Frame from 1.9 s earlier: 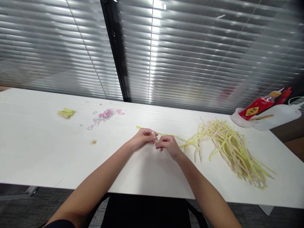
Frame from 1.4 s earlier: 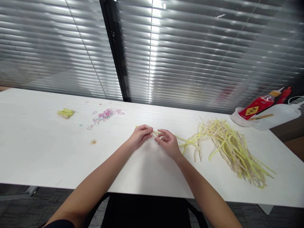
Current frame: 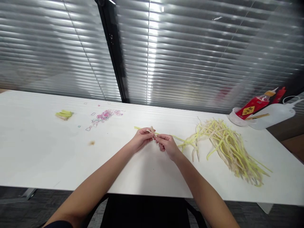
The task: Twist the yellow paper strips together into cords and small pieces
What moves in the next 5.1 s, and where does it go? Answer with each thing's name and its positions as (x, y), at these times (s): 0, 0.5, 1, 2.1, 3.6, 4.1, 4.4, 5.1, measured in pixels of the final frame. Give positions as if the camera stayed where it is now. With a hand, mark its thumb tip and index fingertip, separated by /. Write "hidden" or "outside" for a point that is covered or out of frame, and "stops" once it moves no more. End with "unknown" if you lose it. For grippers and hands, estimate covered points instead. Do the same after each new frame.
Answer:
folded beige strip: (153, 133) (152, 138) (150, 139) (152, 136) (156, 134) (158, 134) stops
left hand: (153, 134)/(153, 132) (152, 134)/(151, 136) (150, 133)/(147, 135) (149, 128)/(151, 130) (154, 134)/(153, 131) (157, 138)/(154, 138) (157, 139)/(155, 137) (159, 141)/(157, 139)
right hand: (156, 138)/(154, 140) (154, 142)/(152, 144) (152, 142)/(150, 143) (155, 138)/(153, 141) (159, 136)/(159, 132) (159, 134)/(161, 132) (159, 135)/(160, 135) (160, 134)/(163, 133)

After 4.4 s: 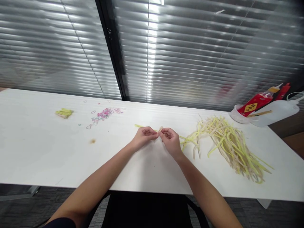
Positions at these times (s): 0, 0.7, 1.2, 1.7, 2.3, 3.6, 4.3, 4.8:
folded beige strip: (159, 132) (160, 134) (160, 135) (159, 135) (159, 137) stops
left hand: (158, 137)/(155, 135) (159, 139)/(158, 137) (160, 140)/(160, 137) (159, 137)/(160, 135) (159, 140)/(159, 136) (159, 141)/(160, 140) stops
right hand: (159, 133)/(161, 133) (161, 132)/(164, 130) (161, 132)/(162, 127) (161, 133)/(161, 125) (161, 133)/(160, 128) (162, 132)/(163, 135) stops

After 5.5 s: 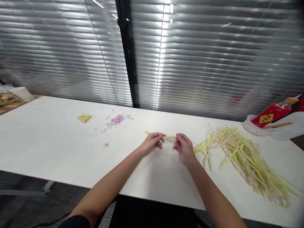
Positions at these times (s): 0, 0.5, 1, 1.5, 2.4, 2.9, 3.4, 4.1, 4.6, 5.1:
folded beige strip: (170, 137) (172, 131) (166, 145) (165, 146) (165, 143) (164, 144) (165, 143) (158, 133) hidden hidden
short folded yellow strip: (147, 132) (154, 135) (160, 138) (164, 144) (164, 143) (165, 141) (164, 141) (157, 132) hidden hidden
left hand: (163, 135)/(166, 137) (152, 135)/(154, 134) (162, 135)/(163, 137) (166, 141)/(170, 143) (167, 141)/(170, 145) (167, 146)/(169, 143) (167, 148)/(168, 143) (162, 137)/(161, 135) unknown
right hand: (177, 135)/(177, 136) (177, 135)/(178, 135) (171, 137)/(173, 140) (169, 139)/(169, 139) (168, 140)/(167, 138) (168, 140)/(167, 139) (169, 139)/(168, 139) (169, 138)/(169, 136) (169, 140)/(168, 138) (167, 142)/(167, 141)

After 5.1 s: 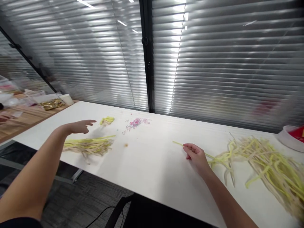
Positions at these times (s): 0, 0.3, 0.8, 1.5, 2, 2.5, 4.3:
bundle of yellow and beige strips: (88, 145) (88, 145) (76, 149) (128, 142) (224, 163) (293, 178) (283, 173)
left hand: (86, 131)/(95, 122) (71, 156)/(89, 135) (85, 151)/(88, 148) (133, 135)/(136, 130) unknown
right hand: (184, 147)/(183, 146) (183, 148)/(183, 147) (183, 149)/(183, 148) (183, 148)/(181, 148) (178, 153)/(177, 151) (177, 151)/(176, 150) unknown

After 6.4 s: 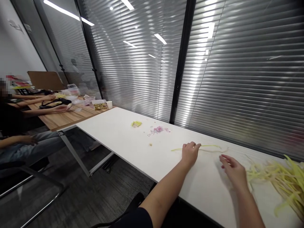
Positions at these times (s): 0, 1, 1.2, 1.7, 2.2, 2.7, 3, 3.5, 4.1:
long yellow strip: (180, 149) (206, 158) (212, 157) (208, 142) (194, 148) (192, 152) (191, 153) (188, 154) (189, 154)
long pale beige strip: (211, 146) (214, 155) stops
left hand: (197, 149)/(200, 146) (200, 157)/(204, 155) (195, 153)/(195, 152) (190, 149)/(192, 147) (200, 160)/(200, 157) (200, 162)/(200, 157) (201, 164)/(200, 162) (198, 157)/(196, 154) (199, 159)/(198, 156)
right hand: (221, 157)/(222, 156) (230, 161)/(229, 162) (242, 166)/(240, 166) (221, 161)/(222, 159) (205, 164)/(203, 160) (202, 165)/(201, 163) stops

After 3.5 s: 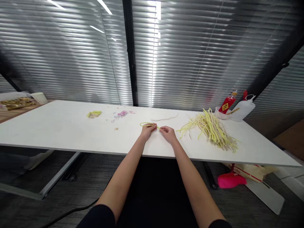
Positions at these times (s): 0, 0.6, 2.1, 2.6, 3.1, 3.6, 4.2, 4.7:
long yellow strip: (149, 125) (150, 125) (153, 126) (155, 124) (157, 129) (159, 136) (157, 138) (156, 138)
left hand: (156, 126)/(156, 124) (158, 127)/(157, 126) (157, 126)/(156, 125) (156, 124)/(156, 124) (158, 129)/(157, 130) (160, 135)/(159, 136) stops

